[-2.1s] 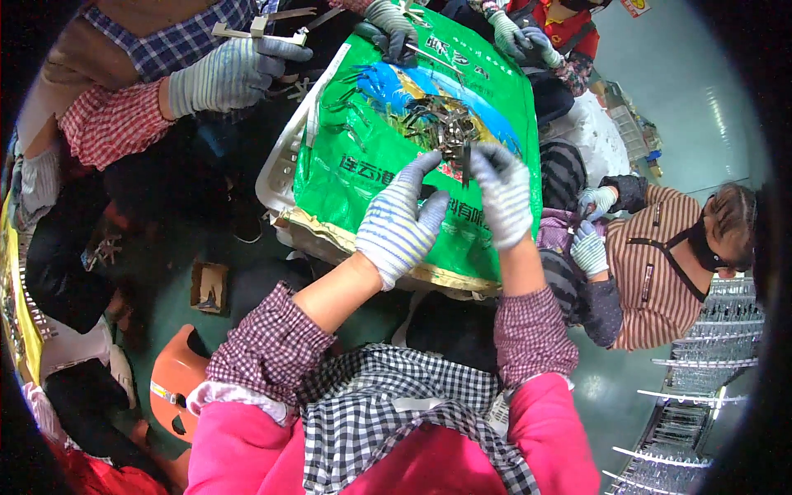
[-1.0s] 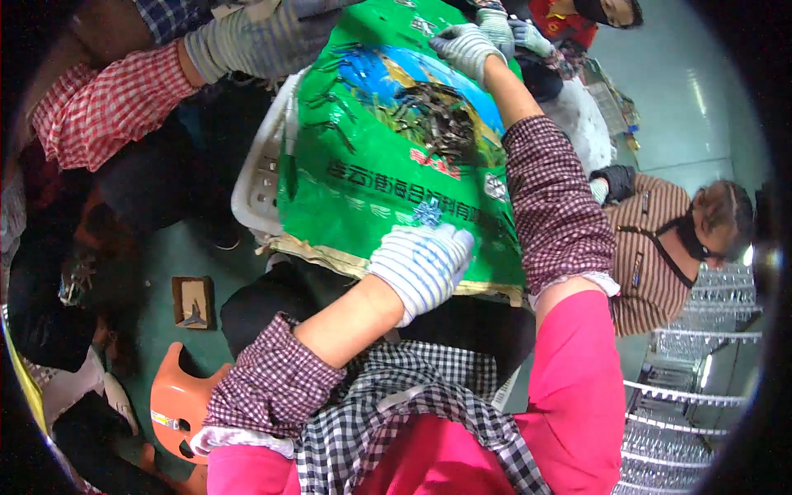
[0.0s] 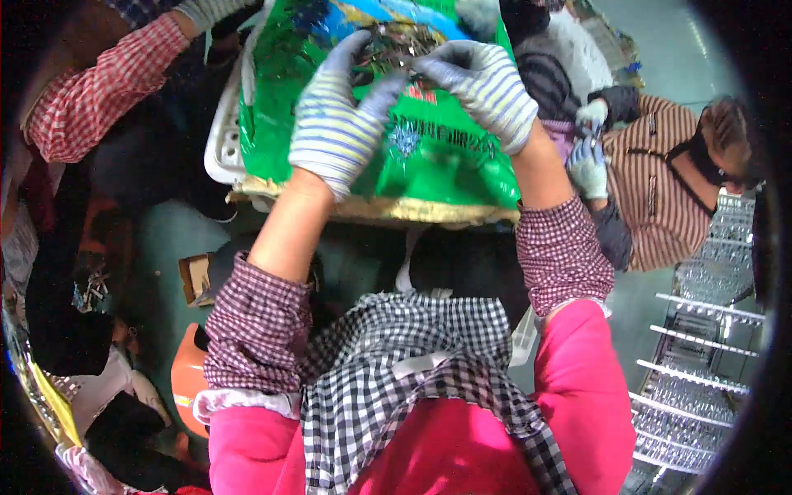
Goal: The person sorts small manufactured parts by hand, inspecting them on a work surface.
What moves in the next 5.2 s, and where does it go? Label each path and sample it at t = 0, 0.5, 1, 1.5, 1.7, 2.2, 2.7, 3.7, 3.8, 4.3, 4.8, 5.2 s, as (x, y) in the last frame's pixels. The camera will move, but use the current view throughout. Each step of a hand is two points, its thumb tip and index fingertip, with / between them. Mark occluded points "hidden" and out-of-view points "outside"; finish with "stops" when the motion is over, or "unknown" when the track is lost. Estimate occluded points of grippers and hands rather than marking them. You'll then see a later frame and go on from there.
small dark metal clip: hidden (354, 105) (374, 116) (401, 134) (395, 135) (409, 109) (378, 17) hidden hidden hidden hidden hidden
left hand: (400, 81)/(368, 44) (354, 80)/(346, 68) (363, 89)/(368, 86) (386, 101)/(392, 97) (386, 107)/(389, 99) (395, 119)/(406, 97) (396, 126)/(376, 78) (455, 177)/(452, 146) (453, 175)/(450, 145) (327, 44)/(368, 51) (246, 47)/(367, 28) (131, 158)/(194, 98)
right hand: (417, 66)/(421, 67) (420, 140)/(418, 130) (393, 154)/(401, 148) (405, 123)/(395, 115) (393, 123)/(389, 114) (407, 113)/(420, 90) (368, 8)/(375, 9) outside outside (398, 45)/(395, 30) (484, 133)/(480, 121) (492, 155)/(487, 142)

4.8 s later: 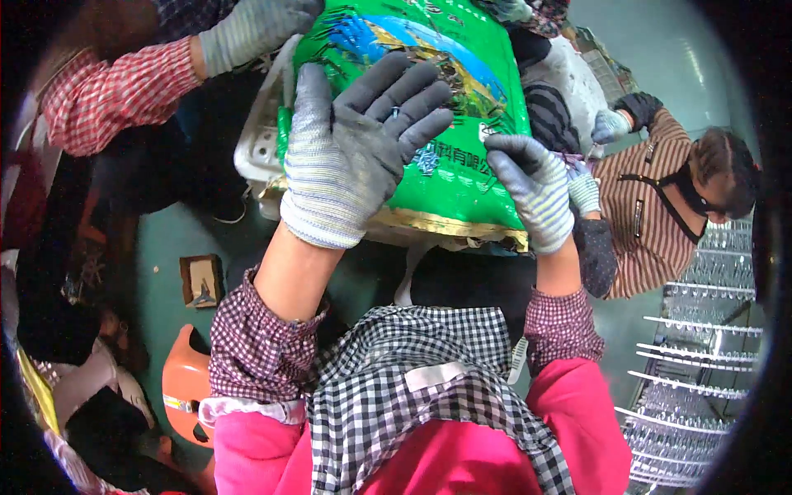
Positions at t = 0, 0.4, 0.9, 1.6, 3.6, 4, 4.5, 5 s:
small dark metal clip: hidden hidden hidden (402, 66) (433, 131) (440, 127) (451, 114) (449, 110)
left hand: (296, 66)/(400, 61) (174, 155)/(243, 107) (148, 234)/(156, 220) (395, 50)/(396, 51) (431, 92)/(434, 91) (444, 99)/(447, 95) (449, 102)/(455, 88) (447, 113)/(450, 93)
right hand: (490, 157)/(486, 146) (495, 177)/(491, 165) (460, 177)/(457, 162) (437, 114)/(443, 109) (436, 118)/(429, 109) (435, 119)/(435, 109) (452, 114)/(453, 105) (451, 114)/(448, 104)

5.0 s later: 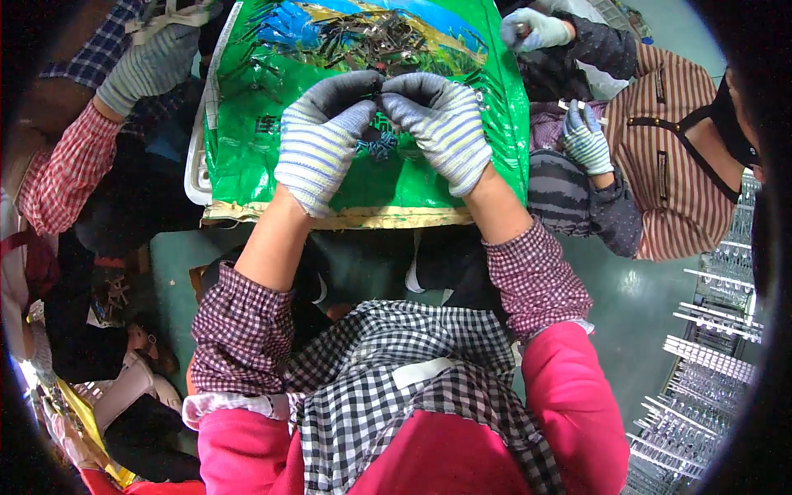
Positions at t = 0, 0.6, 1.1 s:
small dark metal clip: (380, 99) (393, 113) (318, 1)
left hand: (374, 105)/(375, 79) (376, 119)/(389, 89) (340, 100)/(345, 82)
right hand: (385, 102)/(381, 91) (387, 110)/(393, 77) (328, 10)/(329, 2)

